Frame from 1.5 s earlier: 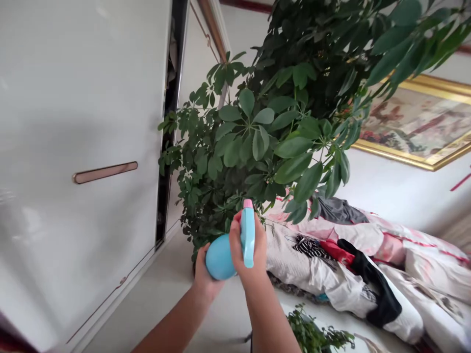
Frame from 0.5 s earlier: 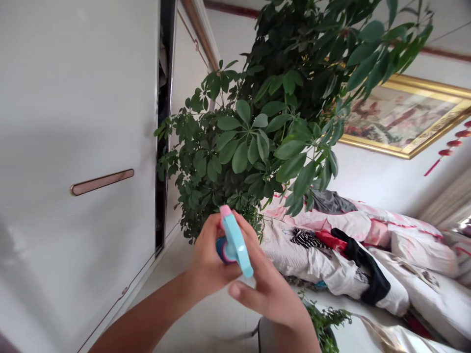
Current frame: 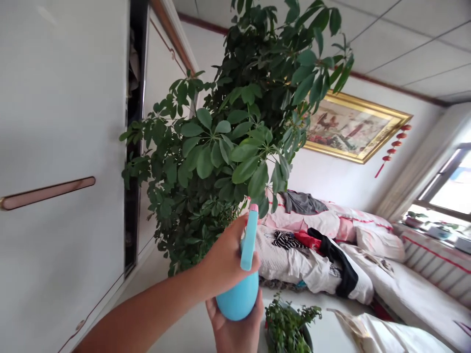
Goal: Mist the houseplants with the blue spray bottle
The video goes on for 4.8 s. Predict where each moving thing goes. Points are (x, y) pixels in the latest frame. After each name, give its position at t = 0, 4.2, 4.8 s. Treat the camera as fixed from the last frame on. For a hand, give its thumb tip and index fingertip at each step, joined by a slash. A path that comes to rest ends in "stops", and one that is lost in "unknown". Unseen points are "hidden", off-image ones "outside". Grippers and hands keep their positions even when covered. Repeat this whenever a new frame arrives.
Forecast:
blue spray bottle with pink nozzle: (240, 279) (274, 272) (267, 282)
left hand: (257, 257)/(267, 227) (273, 262)/(266, 252) (275, 278)/(267, 255)

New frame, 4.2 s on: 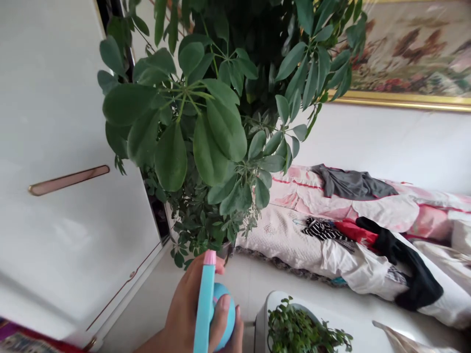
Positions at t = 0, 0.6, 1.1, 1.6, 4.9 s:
blue spray bottle with pink nozzle: (216, 312) (227, 310) (224, 287) (224, 289) (216, 308)
left hand: (221, 293)/(219, 271) (237, 310)/(236, 268) (226, 212)/(227, 215) (231, 210)/(225, 226) (197, 301)/(223, 304)

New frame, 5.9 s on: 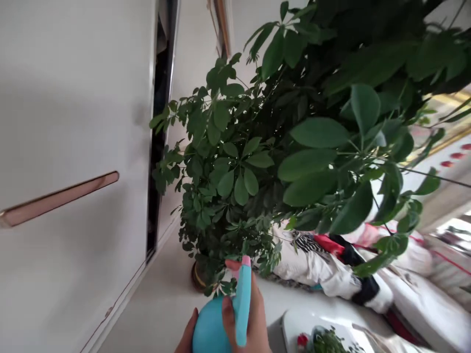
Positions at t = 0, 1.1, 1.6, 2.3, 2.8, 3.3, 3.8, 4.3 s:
blue spray bottle with pink nozzle: (222, 321) (167, 268) (161, 313) (179, 349) (193, 342) (220, 330) (220, 314) (220, 317)
left hand: (199, 306)/(216, 302) (165, 263)/(178, 269) (158, 309)/(169, 323) (176, 339)/outside (190, 329)/(199, 343) (210, 326)/(218, 324) (212, 306)/(222, 305) (206, 305)/(221, 304)
right hand: (228, 295)/(233, 269) (168, 242)/(171, 235) (174, 276)/(176, 274) (194, 310)/(198, 303) (205, 306)/(210, 293) (228, 293)/(228, 280) (227, 287)/(229, 268) (224, 287)/(224, 281)

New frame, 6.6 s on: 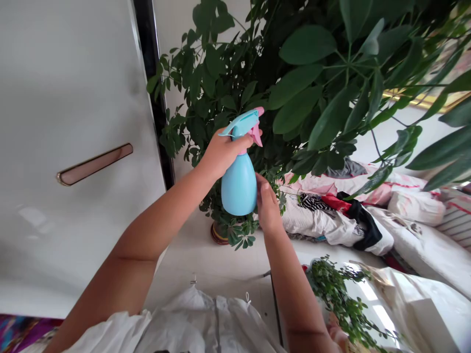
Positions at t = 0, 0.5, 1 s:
blue spray bottle with pink nozzle: (240, 176) (245, 177) (252, 183)
left hand: (253, 140)/(263, 116) (281, 152)/(296, 129) (277, 148)/(274, 150)
right hand: (264, 182)/(249, 173) (251, 179)/(225, 177) (254, 184)/(232, 185)

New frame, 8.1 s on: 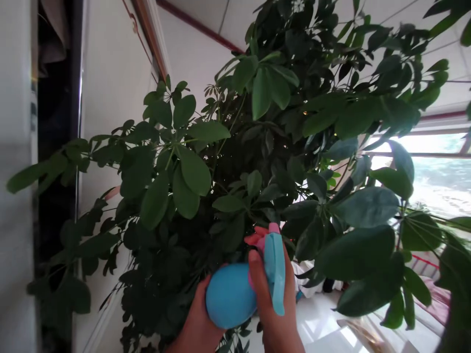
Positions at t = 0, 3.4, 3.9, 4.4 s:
blue spray bottle with pink nozzle: (240, 291) outside outside outside
left hand: (213, 274)/(223, 267) outside unknown
right hand: (251, 249)/(254, 233) outside outside unknown

